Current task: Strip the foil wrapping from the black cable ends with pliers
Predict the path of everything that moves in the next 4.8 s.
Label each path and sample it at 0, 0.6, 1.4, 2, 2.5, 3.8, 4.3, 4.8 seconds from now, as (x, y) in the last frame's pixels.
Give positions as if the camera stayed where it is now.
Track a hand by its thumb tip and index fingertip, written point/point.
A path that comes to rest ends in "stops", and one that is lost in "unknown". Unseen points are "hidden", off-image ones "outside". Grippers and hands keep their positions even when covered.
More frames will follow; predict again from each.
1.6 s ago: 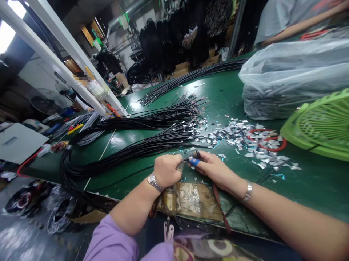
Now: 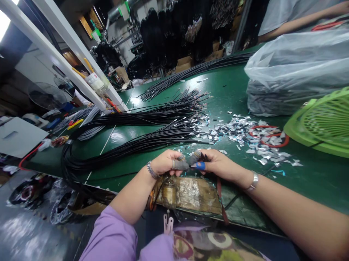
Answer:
small cutting pliers: (204, 157) (207, 151) (203, 157) (208, 148) (205, 153) (199, 152) stops
left hand: (191, 168)/(183, 169) (194, 167)/(183, 167) (189, 168)/(182, 170) (190, 158)/(184, 163) (190, 155)/(184, 156) (179, 144)/(175, 150) (182, 148)/(178, 152) (181, 150)/(179, 153)
right hand: (191, 166)/(194, 167) (194, 161)/(194, 157) (192, 164)/(192, 159) (192, 155)/(192, 151) (188, 154)/(192, 158) (196, 153)/(189, 146) (196, 154)/(187, 147) (197, 153)/(189, 153)

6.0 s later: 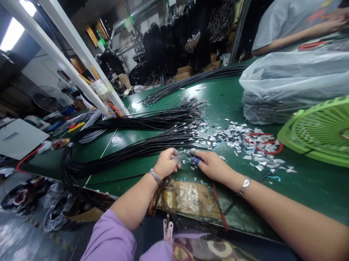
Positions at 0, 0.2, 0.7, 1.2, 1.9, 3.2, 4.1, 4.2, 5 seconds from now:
small cutting pliers: (195, 158) (196, 154) (195, 156) (200, 156) (195, 159) (201, 156) (201, 154) (204, 154) (197, 152)
right hand: (192, 158)/(188, 161) (192, 155)/(186, 157) (195, 157)/(186, 152) (195, 157)/(192, 155) (199, 159)/(196, 159) (198, 156)/(195, 156) (193, 155)/(193, 159) (192, 155)/(192, 154) (194, 152)/(195, 159)

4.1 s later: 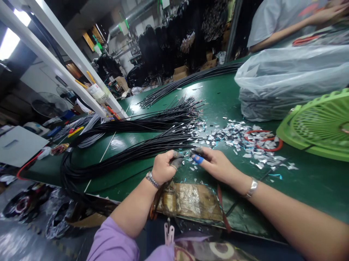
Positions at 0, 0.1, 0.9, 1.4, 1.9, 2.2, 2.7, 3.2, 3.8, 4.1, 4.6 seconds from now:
small cutting pliers: (200, 154) (203, 154) (196, 153) (190, 161) (188, 160) (189, 158) (189, 162) (202, 159) (201, 161) (200, 161) (207, 152)
left hand: (182, 160)/(182, 160) (182, 161)/(183, 162) (179, 156)/(179, 156) (174, 157)/(177, 155) (175, 158)/(178, 156) (179, 156)/(178, 157) (183, 156)/(176, 161) (187, 161)/(181, 166) (189, 163)/(183, 164) (185, 164)/(183, 167) (185, 164)/(184, 166)
right hand: (191, 156)/(193, 160) (191, 156)/(191, 155) (193, 152)/(194, 160) (186, 160)/(192, 169) (185, 161)/(191, 170) (185, 160)/(190, 169) (187, 161)/(182, 165) (192, 160)/(188, 152) (193, 163)/(189, 158) (191, 162)/(192, 165) (194, 159)/(195, 157)

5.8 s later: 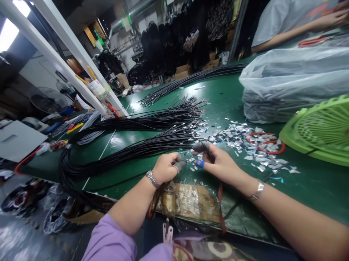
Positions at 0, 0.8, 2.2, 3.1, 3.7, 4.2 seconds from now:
small cutting pliers: (207, 152) (200, 155) (198, 164) (192, 159) stops
left hand: (184, 163)/(182, 166) (187, 163)/(183, 165) (181, 163)/(181, 163) (182, 157)/(178, 159) stops
right hand: (193, 161)/(195, 153) (190, 165)/(193, 160) (199, 164)/(188, 156) (196, 161)/(190, 157) (195, 163)/(191, 163) (198, 162)/(190, 161)

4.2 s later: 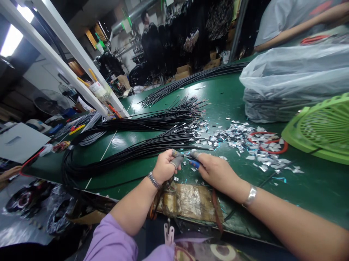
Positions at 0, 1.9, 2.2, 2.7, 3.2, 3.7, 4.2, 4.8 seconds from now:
small cutting pliers: (194, 159) (189, 158) (210, 152) (208, 152) (207, 152) (205, 152) stops
left hand: (186, 157)/(179, 161) (187, 164)/(182, 167) (188, 156)/(184, 164) (191, 159)/(185, 166) (193, 163)/(185, 165) (193, 162)/(185, 165) (191, 159)/(184, 164) (195, 163)/(185, 167)
right hand: (200, 162)/(192, 161) (196, 158)/(194, 161) (193, 157)/(195, 148) (191, 157)/(192, 153) (191, 157)/(192, 157) (190, 159)/(190, 158) (191, 156)/(190, 155) (189, 159)/(188, 158)

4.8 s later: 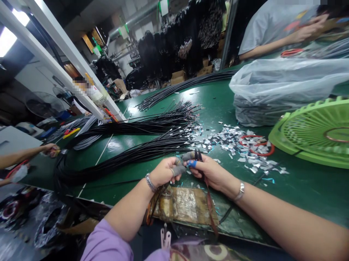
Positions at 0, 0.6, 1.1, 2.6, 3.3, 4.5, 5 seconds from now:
small cutting pliers: (198, 157) (195, 158) (191, 163) (189, 166) (189, 167) (194, 166) (197, 161)
left hand: (190, 167)/(181, 170) (188, 164)/(180, 168) (183, 160)/(176, 163) (182, 165)/(180, 166) (183, 165)/(179, 165) (186, 167)/(182, 168) (187, 166)/(181, 166)
right hand: (184, 163)/(183, 161) (183, 160)/(182, 161) (188, 164)/(182, 161) (191, 166)/(187, 165) (189, 167)/(186, 165) (185, 166)/(185, 168) (186, 160)/(185, 159)

